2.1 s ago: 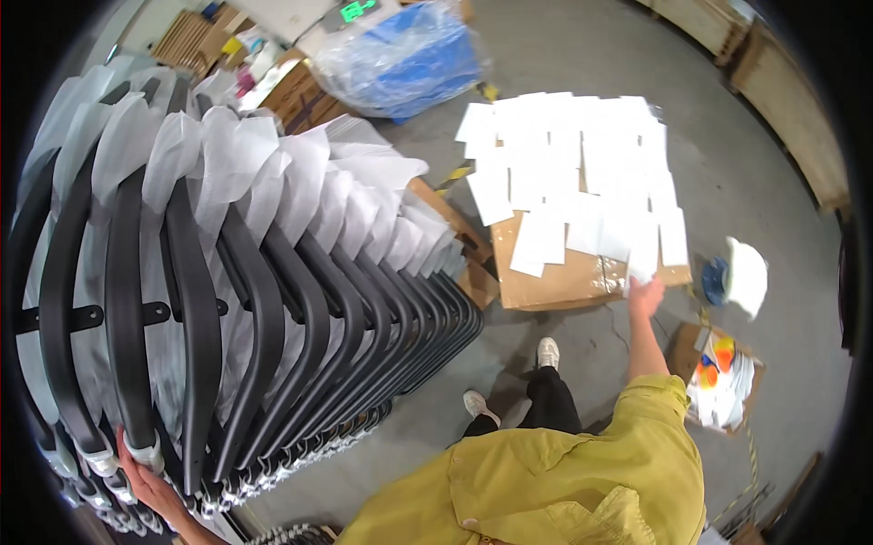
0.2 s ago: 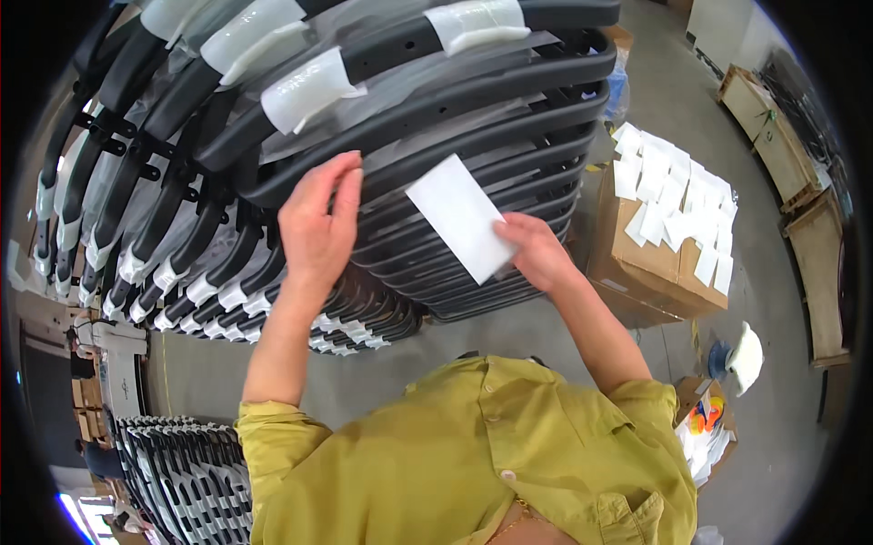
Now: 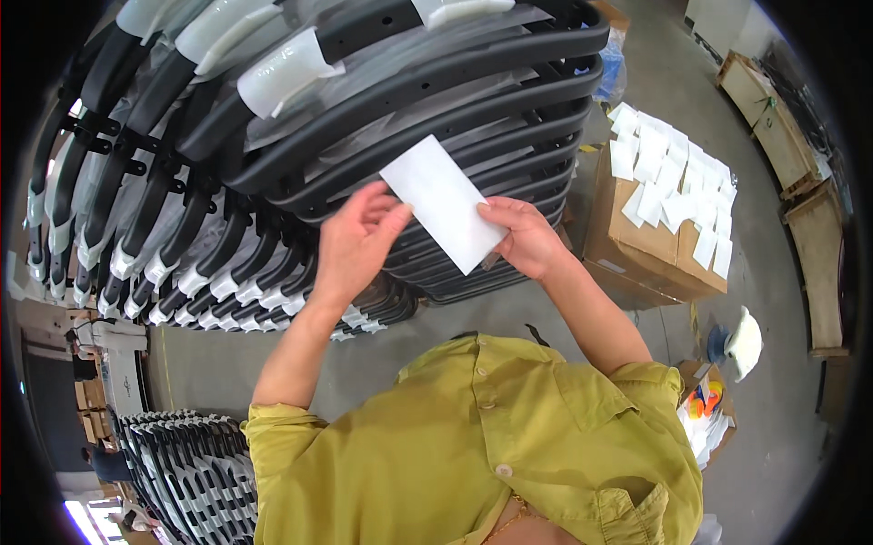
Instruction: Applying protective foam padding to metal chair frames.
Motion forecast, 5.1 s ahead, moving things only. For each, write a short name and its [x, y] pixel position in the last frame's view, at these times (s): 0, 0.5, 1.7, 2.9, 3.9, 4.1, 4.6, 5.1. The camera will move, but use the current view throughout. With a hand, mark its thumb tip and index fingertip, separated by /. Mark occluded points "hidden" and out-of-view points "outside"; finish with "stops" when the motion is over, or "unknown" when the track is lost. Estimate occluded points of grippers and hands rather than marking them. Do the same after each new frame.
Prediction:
white foam sheet with tape: [443, 204] [427, 212] [392, 242] [384, 247] [404, 227] [404, 216] [363, 147] [355, 136]
left hand: [404, 209]/[395, 190] [432, 222]/[437, 220] [401, 254]/[409, 245] [399, 262]/[404, 264] [394, 252]/[400, 244] [294, 163]/[285, 149] [327, 110]/[321, 119] [309, 127]/[315, 113]
right hand: [485, 205]/[468, 207] [528, 255]/[523, 236] [474, 272]/[475, 260] [484, 244]/[474, 243] [461, 259]/[449, 250] [443, 241]/[439, 244] [395, 175]/[392, 172] [398, 174]/[402, 185]

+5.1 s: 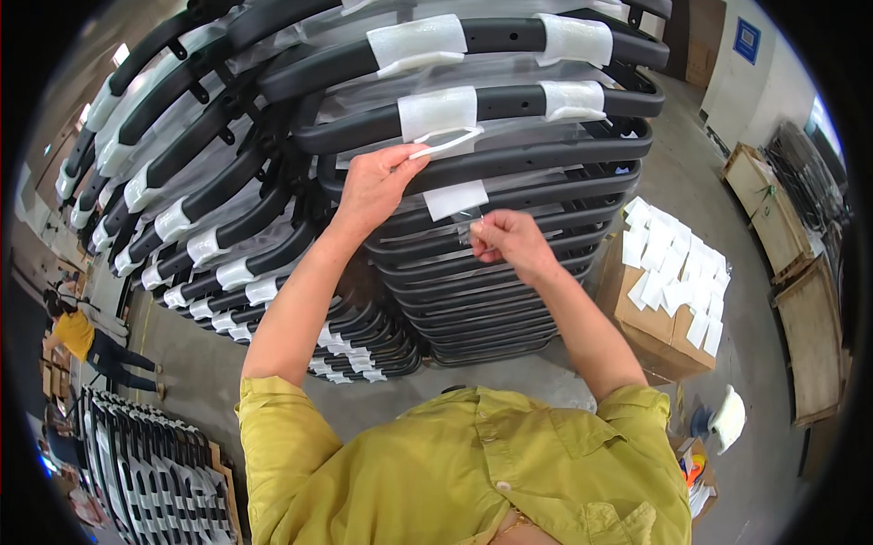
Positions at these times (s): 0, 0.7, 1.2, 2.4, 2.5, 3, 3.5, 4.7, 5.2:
white foam sheet with tape: [452, 184] [459, 164] [466, 171] hidden hidden [442, 173] stops
white foam sheet with tape: hidden hidden hidden [646, 299] [646, 299] [664, 295] [652, 263] [671, 266] [647, 323]
white foam sheet with tape: hidden hidden hidden [630, 297] [630, 297] [655, 269] [635, 292] [595, 291] [608, 307]
left hand: [420, 163]/[424, 153] [444, 188]/[444, 152] [452, 162]/[444, 163] [259, 203]/[263, 174] [239, 218]/[234, 189] [539, 273]/[550, 255] [595, 290]/[593, 235] [605, 289]/[605, 281] [620, 310]/[620, 307]
right hand: [476, 226]/[474, 237] [468, 167]/[464, 190] [536, 199]/[510, 227] [637, 311]/[651, 315] [639, 311]/[649, 315] [679, 300]/[680, 293] [677, 258]/[676, 248] [706, 257]/[704, 244] [677, 315]/[665, 282]

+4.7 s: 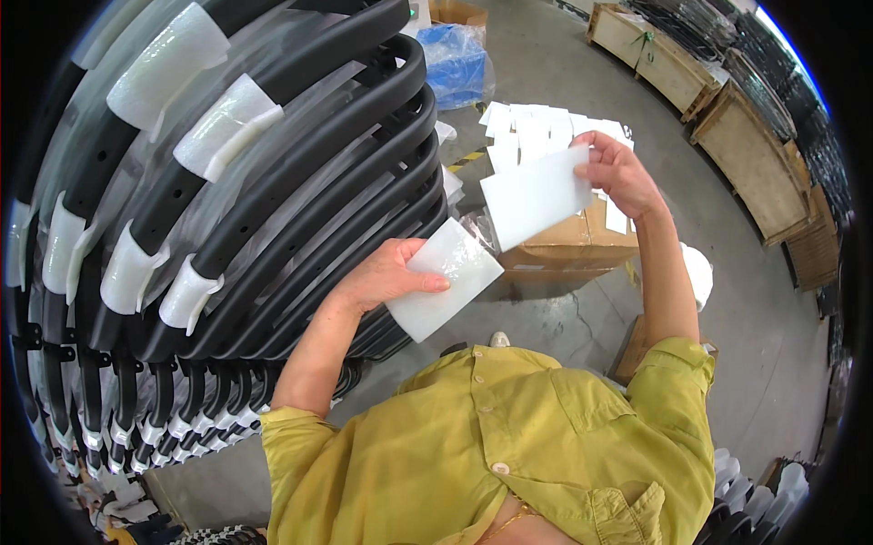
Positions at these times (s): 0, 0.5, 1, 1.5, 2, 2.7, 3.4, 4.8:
white foam sheet with tape: [536, 198] [523, 300] [531, 295] [521, 319] [516, 262] [505, 247] [497, 247] [558, 308]
white foam sheet with tape: [443, 279] [460, 300] [460, 310] [474, 311] [480, 308] [468, 318] [460, 313] [426, 332]
left hand: [446, 281]/[449, 262] [467, 312]/[474, 296] [480, 313]/[488, 296] [502, 294]/[504, 284] [504, 298]/[508, 288] [501, 303]/[498, 291] [490, 307]/[492, 283] [466, 337]/[478, 327]
right hand: [581, 168]/[573, 150] [559, 275]/[528, 231] [526, 259]/[526, 263] [554, 250]/[541, 258] [538, 276]/[535, 276] [550, 247]/[545, 253] [540, 250]/[536, 256] [534, 320]/[511, 315]

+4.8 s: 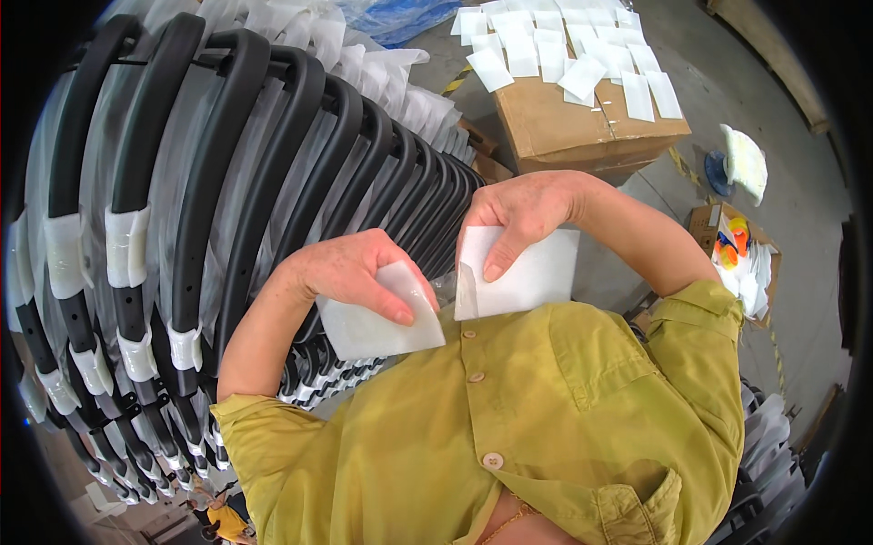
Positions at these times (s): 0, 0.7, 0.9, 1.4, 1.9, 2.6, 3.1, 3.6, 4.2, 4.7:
white foam sheet with tape: [518, 271] [536, 295] [527, 296] [532, 279] [537, 264] [559, 176] [560, 154] [557, 141] stops
white foam sheet with tape: [381, 316] [394, 332] [398, 333] [397, 325] [388, 324] [409, 265] [456, 217] [455, 246] [332, 299] [339, 308]
left hand: [409, 323]/[430, 303] [424, 348]/[447, 330] [425, 348]/[451, 333] [423, 333]/[448, 320] [404, 334]/[426, 317] [412, 239]/[415, 228] [446, 200]/[442, 193] [469, 234]/[460, 230] [324, 327]/[319, 313] [333, 339]/[335, 314]
right hand: [496, 285]/[474, 279] [505, 323]/[489, 315] [504, 314]/[486, 310] [507, 292]/[488, 292] [509, 270]/[492, 270] [555, 149]/[551, 148] [558, 126]/[564, 114] [492, 205]/[496, 188] [421, 218]/[380, 192] [416, 247]/[377, 201]

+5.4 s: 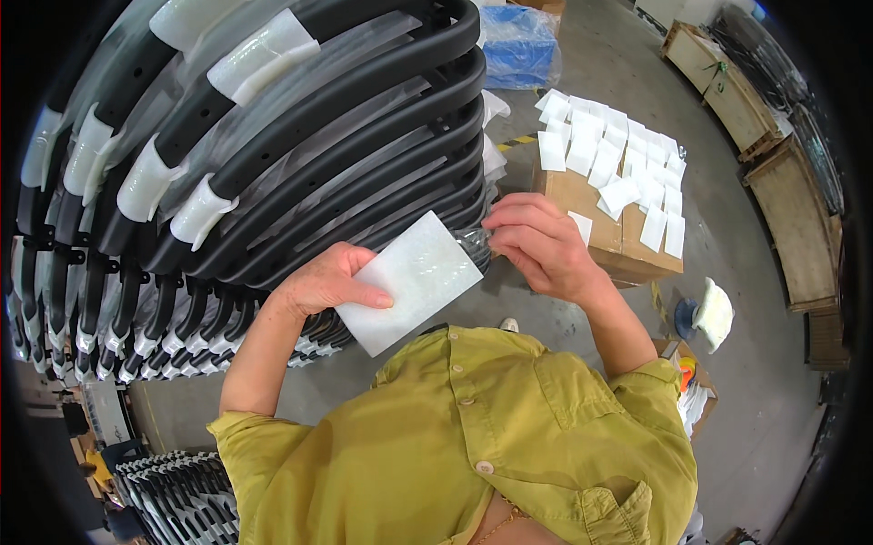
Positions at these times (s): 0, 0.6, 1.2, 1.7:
white foam sheet with tape: [409, 282] [402, 309] [392, 308] [438, 225]
left hand: [388, 303]/[397, 285] [422, 309]/[428, 293] [412, 312]/[421, 294] [447, 261]/[454, 222]
right hand: [501, 249]/[501, 239] [478, 268]/[480, 271] [506, 233]/[499, 230] [461, 237]/[448, 229]

